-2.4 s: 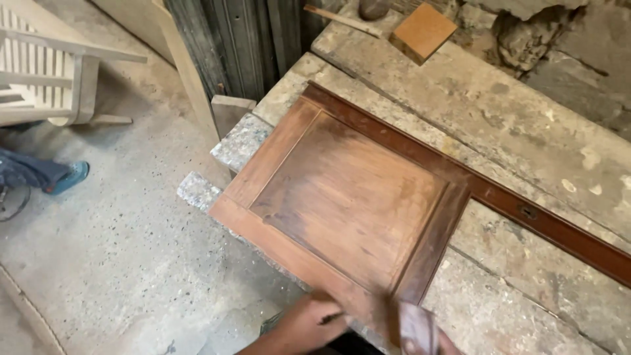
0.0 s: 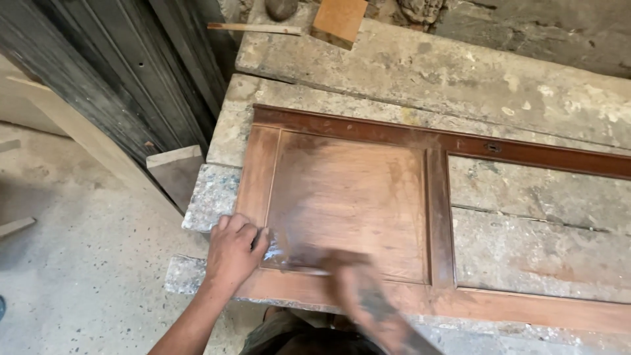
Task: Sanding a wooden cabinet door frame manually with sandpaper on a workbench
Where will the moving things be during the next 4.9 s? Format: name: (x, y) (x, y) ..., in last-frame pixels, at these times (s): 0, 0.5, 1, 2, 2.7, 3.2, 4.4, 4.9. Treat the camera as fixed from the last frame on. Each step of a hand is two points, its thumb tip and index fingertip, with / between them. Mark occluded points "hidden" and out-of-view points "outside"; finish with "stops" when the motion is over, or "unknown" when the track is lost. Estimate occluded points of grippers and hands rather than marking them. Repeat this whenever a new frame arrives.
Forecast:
folded piece of sandpaper: (314, 268) (316, 266) (308, 267) (401, 280) (323, 272) (407, 279) (391, 271) (394, 276)
right hand: (340, 275)/(327, 269) (353, 260)/(338, 255) (337, 264)/(334, 263) (415, 276)/(405, 265) (360, 277)/(354, 275) (445, 280)/(426, 276) (431, 279)/(421, 275) (426, 283)/(412, 276)

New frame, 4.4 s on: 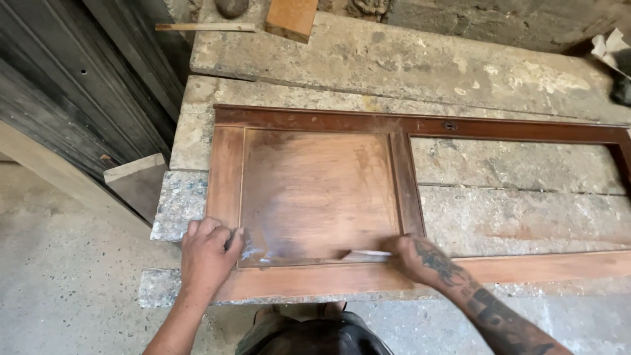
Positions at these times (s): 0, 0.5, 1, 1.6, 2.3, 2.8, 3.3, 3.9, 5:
folded piece of sandpaper: (368, 255) (371, 259) (381, 256) (362, 251) (356, 284) (352, 310) (296, 256) (241, 250) (287, 254)
left hand: (241, 233)/(225, 247) (242, 232)/(226, 247) (240, 232)/(225, 247) (241, 233)/(225, 247) (368, 293)/(372, 284) (343, 311)/(339, 323) (241, 269)/(241, 276) (207, 241)/(203, 260) (206, 240)/(205, 261)
right hand: (405, 257)/(396, 255) (401, 262)/(388, 258) (398, 259)/(389, 256) (381, 252)/(373, 254) unknown

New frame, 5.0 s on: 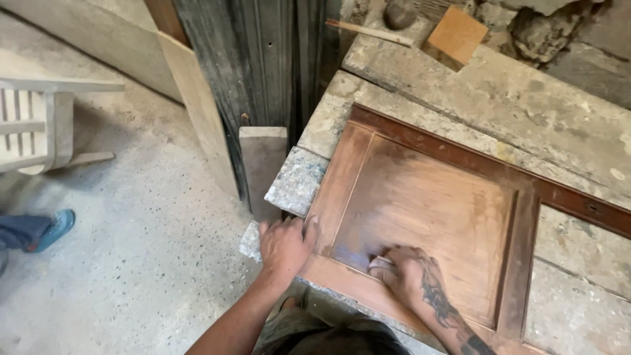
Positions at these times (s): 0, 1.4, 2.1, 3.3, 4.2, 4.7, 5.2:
folded piece of sandpaper: (381, 264) (342, 248) (421, 286) (380, 278) (373, 272) (438, 306) (435, 315)
right hand: (367, 267)/(375, 262) (337, 257)/(353, 260) (417, 286)/(417, 284) (386, 293)/(372, 277) (392, 272)/(382, 268) (426, 311)/(417, 292) (432, 319)/(425, 298)

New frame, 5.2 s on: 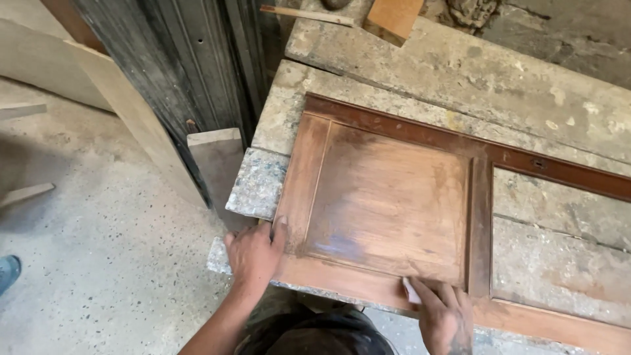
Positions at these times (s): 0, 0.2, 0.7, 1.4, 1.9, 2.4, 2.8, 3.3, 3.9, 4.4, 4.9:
folded piece of sandpaper: (411, 290) (364, 287) (328, 279) (407, 292) (360, 250) (312, 249) (352, 248) (349, 249) (377, 256) (437, 258) (373, 279)
right hand: (409, 294)/(400, 276) (369, 297)/(363, 280) (350, 295)/(338, 274) (403, 303)/(397, 289) (367, 251)/(362, 247) (325, 251)/(318, 238) (345, 259)/(346, 245) (341, 257)/(346, 253) (354, 258)/(358, 251) (425, 259)/(419, 254) (368, 280)/(366, 258)

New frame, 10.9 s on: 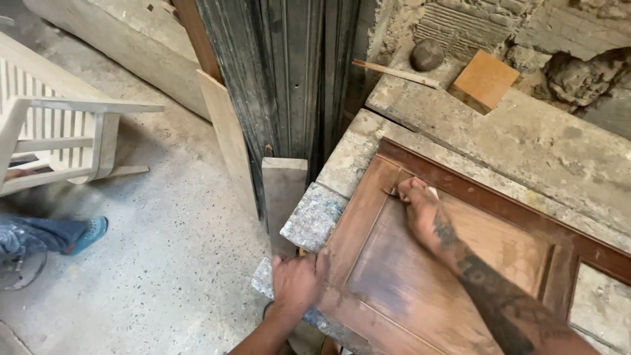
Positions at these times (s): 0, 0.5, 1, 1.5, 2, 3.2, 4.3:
folded piece of sandpaper: (412, 192) (387, 307) (367, 337) (381, 290) (361, 280) (368, 257) (397, 192)
left hand: (324, 253)/(317, 277) (320, 264)/(313, 271) (359, 347)/(373, 341) (372, 320)/(392, 309) (386, 294)/(390, 266) (377, 277)/(382, 251) (392, 237)/(397, 217)
right hand: (417, 204)/(409, 196) (395, 301)/(401, 288) (378, 339)/(411, 305) (444, 299)/(447, 268) (541, 211)/(536, 211) (531, 209)/(529, 210) (531, 210)/(530, 209)

